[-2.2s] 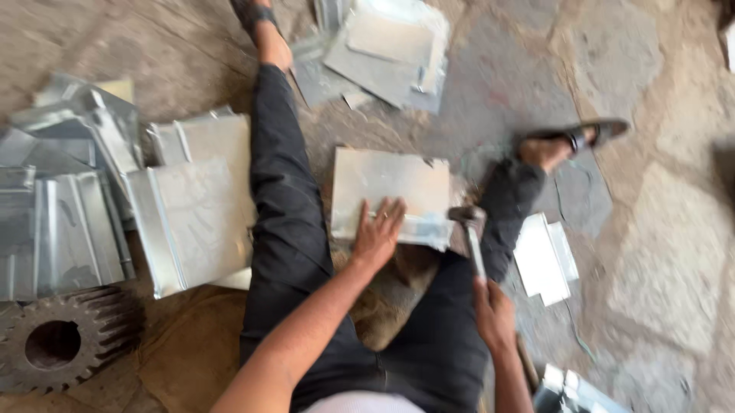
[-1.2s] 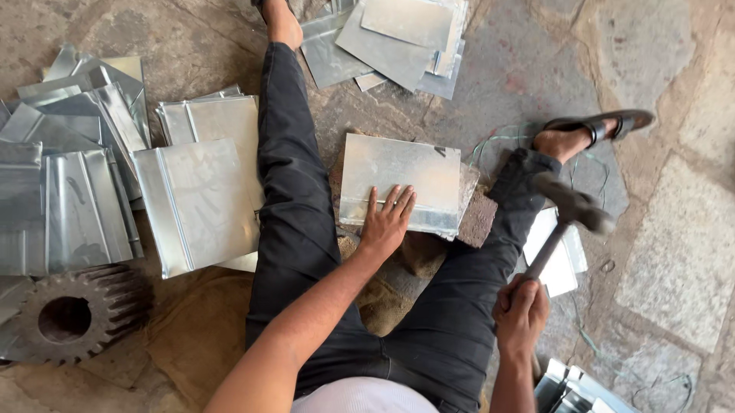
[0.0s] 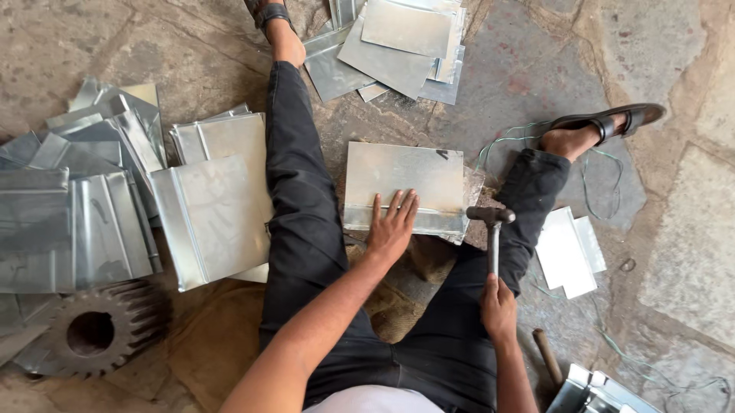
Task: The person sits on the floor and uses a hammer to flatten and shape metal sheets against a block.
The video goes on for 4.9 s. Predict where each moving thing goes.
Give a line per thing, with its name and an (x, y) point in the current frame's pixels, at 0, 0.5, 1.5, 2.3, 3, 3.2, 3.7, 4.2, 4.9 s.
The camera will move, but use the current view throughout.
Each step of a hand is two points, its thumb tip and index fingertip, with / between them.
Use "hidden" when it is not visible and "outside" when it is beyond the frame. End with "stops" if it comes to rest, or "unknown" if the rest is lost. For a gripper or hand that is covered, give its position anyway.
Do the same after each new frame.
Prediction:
hammer: (493, 244) (488, 247) (490, 260) (486, 247) (688, 323) (657, 355) (680, 256) (514, 198) (514, 223)
flat seamed metal sheet: (404, 190) (402, 192) (407, 204) (400, 213) stops
left hand: (393, 220)/(413, 194) (388, 206)/(402, 192) (431, 182)/(427, 152) (370, 206)/(334, 186) (374, 193)/(340, 189) (374, 194)/(339, 189) (375, 193)/(340, 187) (374, 191)/(341, 188) (370, 189)/(337, 184)
right hand: (487, 271)/(480, 291) (490, 271)/(478, 288) (494, 274)/(474, 290) (471, 279)/(468, 288) (640, 333)/(622, 301) (619, 347)/(589, 291) (623, 292)/(583, 284) (512, 261)/(497, 278) (500, 261)/(484, 275)

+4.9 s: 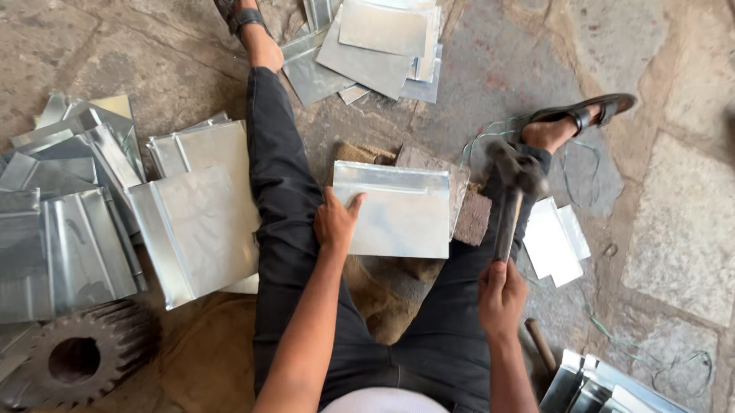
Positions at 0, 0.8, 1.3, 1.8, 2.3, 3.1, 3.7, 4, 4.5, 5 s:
hammer: (510, 218) (510, 213) (511, 213) (458, 217) (482, 213) (490, 239) (664, 268) (649, 329) (516, 209) (469, 223)
flat seamed metal sheet: (392, 210) (392, 210) (390, 204) (390, 203) (388, 204) (396, 204) (397, 193) (397, 189) (398, 189) (403, 193)
left hand: (363, 190)/(329, 187) (362, 189)/(327, 182) (360, 189)/(332, 190) (359, 188)/(331, 188) (356, 192)/(330, 188) (437, 169)/(417, 131) (422, 166)/(423, 141) (422, 162)/(422, 137) (420, 164)/(421, 137) (401, 181)/(384, 152)
right hand: (497, 258)/(481, 272) (501, 254)/(486, 276) (500, 255)/(485, 272) (469, 254)/(468, 269) (484, 255)/(474, 276) (488, 268)/(474, 285) (590, 293)/(568, 285) (582, 299)/(564, 275) (493, 251)/(486, 265) (463, 257)/(462, 272)

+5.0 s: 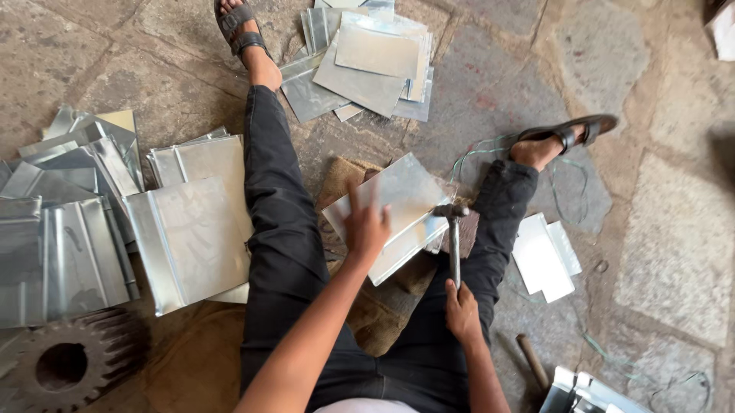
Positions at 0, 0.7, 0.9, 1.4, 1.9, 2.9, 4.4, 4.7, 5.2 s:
hammer: (454, 244) (454, 259) (503, 245) (461, 250) (564, 258) (575, 247) (454, 238) (466, 250) (463, 249)
flat seamed metal sheet: (387, 217) (376, 218) (377, 213) (375, 205) (374, 204) (374, 206) (367, 207) (371, 205) (393, 154)
left hand: (385, 205)/(368, 178) (348, 219)/(323, 212) (352, 216)/(323, 211) (347, 207)/(321, 202) (347, 207)/(319, 201) (342, 206)/(318, 202) (332, 206)/(309, 203) (326, 208)/(309, 206) (323, 163)/(307, 161)
right hand: (449, 279)/(449, 294) (450, 292)/(437, 305) (493, 294)/(473, 294) (466, 284)/(458, 298) (503, 282)/(488, 293) (526, 292)/(505, 299) (458, 273)/(462, 289) (464, 283)/(452, 304) (462, 277)/(453, 299)

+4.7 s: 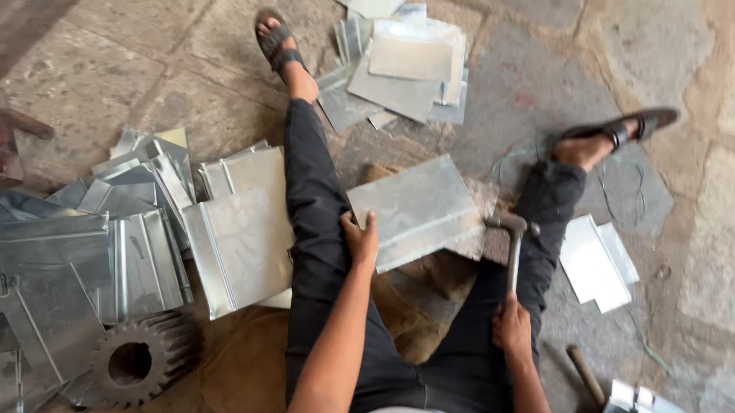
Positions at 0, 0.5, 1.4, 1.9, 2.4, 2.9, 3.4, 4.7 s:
flat seamed metal sheet: (413, 212) (425, 164) (433, 12) stops
ribbed metal sheet: (238, 251) (238, 251) (238, 251) (236, 263) (212, 261) (185, 231) (199, 265) hidden
ribbed metal sheet: (247, 176) (247, 176) (247, 176) (247, 176) (247, 176) (247, 176) (247, 176) (147, 244)
left hand: (369, 214)/(352, 212) (366, 172)/(351, 170) (208, 304)/(186, 304) (199, 290)/(198, 298) (160, 277)/(157, 285) (227, 290)/(206, 266) (200, 310)/(202, 316) (187, 269)/(153, 268)
right hand: (510, 293)/(498, 314) (509, 287)/(499, 309) (491, 290)/(493, 308) (483, 286)/(484, 301) (485, 287)/(486, 304) (483, 284)/(485, 302) (480, 280)/(482, 296) (485, 286)/(498, 284)

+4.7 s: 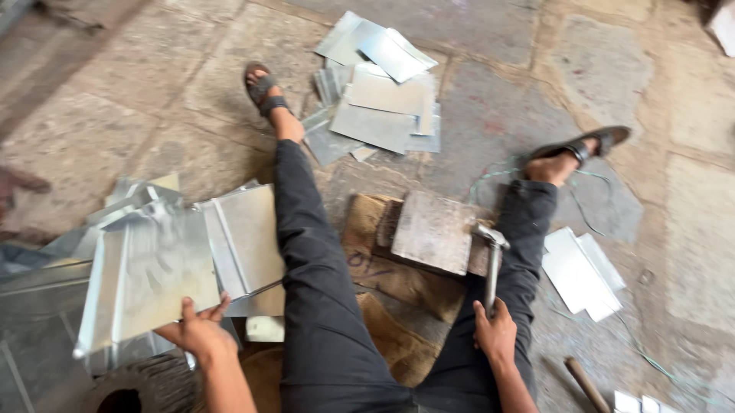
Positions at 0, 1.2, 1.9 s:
ribbed metal sheet: (149, 278) (421, 247) (420, 227)
left hand: (189, 305)/(160, 307) (363, 243)/(356, 233) (444, 239)/(427, 210)
right hand: (480, 303)/(494, 300) (497, 302)/(498, 299) (502, 298)/(494, 299)

